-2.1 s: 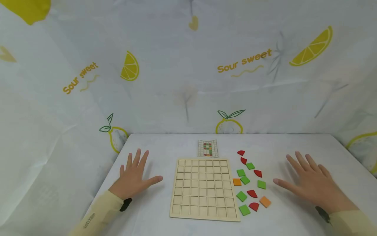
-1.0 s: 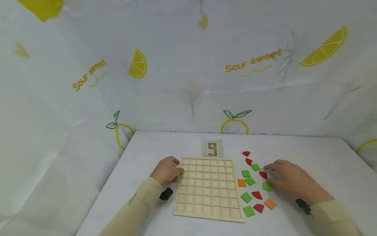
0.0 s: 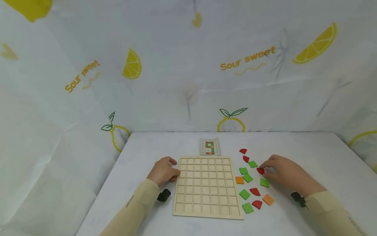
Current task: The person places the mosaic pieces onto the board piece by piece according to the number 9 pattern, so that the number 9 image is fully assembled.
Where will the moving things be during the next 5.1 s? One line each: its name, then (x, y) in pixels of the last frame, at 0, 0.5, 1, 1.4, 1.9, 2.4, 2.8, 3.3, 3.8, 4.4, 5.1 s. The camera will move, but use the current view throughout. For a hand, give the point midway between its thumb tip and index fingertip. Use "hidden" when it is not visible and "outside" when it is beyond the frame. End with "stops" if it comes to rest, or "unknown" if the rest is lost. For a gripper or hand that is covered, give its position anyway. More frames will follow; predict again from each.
red quarter-circle mosaic piece: (260, 170) (262, 171) (262, 171) (263, 172) (263, 172) (263, 170) (249, 165) (218, 162) (199, 165) stops
right hand: (268, 175) (267, 174) (267, 174) (269, 175) (269, 175) (269, 172) (254, 169) (223, 164) (204, 167) stops

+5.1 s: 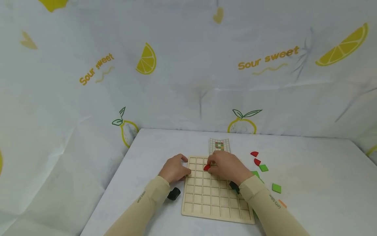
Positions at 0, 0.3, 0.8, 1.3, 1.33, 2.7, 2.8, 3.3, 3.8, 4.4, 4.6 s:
green square mosaic piece: (263, 168) (263, 168) (263, 168) hidden hidden (264, 167) (264, 167) (264, 165) (248, 164) (222, 164) (217, 166)
right hand: (213, 169) (213, 170) (213, 170) (238, 166) (240, 166) (271, 170) (271, 170) (270, 168) (253, 168) (227, 166) (222, 168)

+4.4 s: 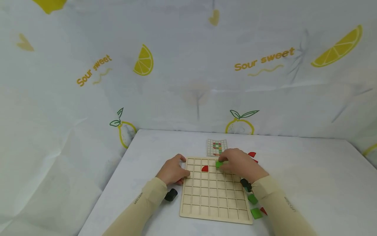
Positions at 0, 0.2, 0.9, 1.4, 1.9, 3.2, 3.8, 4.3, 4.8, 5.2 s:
green square mosaic piece: (219, 165) (214, 166) (212, 168) stops
green square mosaic piece: (274, 188) (274, 188) (274, 188) (274, 188) (274, 188) (274, 188) (274, 188) (275, 188) (271, 184) (253, 176)
right hand: (224, 167) (219, 168) (218, 169) (217, 170) (216, 170) (252, 179) (270, 189) (281, 193) (278, 189) (259, 179)

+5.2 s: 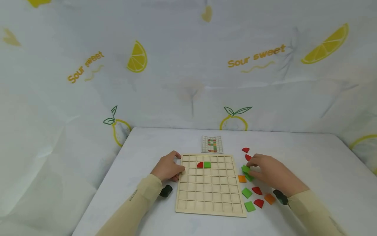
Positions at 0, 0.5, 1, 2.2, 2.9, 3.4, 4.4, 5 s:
green square mosaic piece: (247, 170) (218, 162) (201, 167) (199, 170) stops
right hand: (253, 174) (223, 166) (207, 170) (205, 171) (206, 170) (234, 155) (249, 153) (254, 153)

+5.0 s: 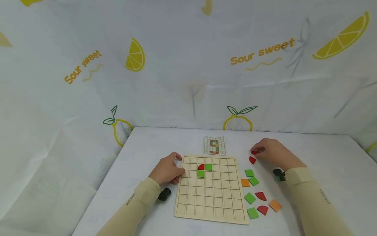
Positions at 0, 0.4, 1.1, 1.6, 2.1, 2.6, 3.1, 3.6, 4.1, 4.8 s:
red quarter-circle mosaic piece: (254, 151) (257, 153) (258, 152) (257, 151) (248, 154) (228, 159) (217, 163) (215, 165) stops
right hand: (259, 155) (263, 156) (264, 156) (261, 156) (252, 160) (232, 165) (220, 169) (220, 170) (220, 170) (231, 165)

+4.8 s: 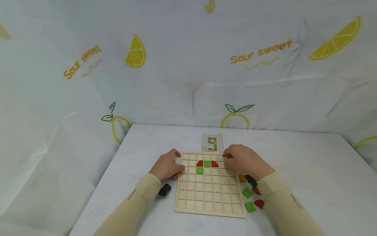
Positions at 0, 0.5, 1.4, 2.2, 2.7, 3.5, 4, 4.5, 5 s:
green square mosaic piece: (246, 169) (246, 169) (246, 167) (246, 165) (236, 166) (216, 170) stops
right hand: (229, 162) (255, 169) (254, 168) (254, 168) (243, 168) (224, 172) (224, 172) (223, 172) (243, 160)

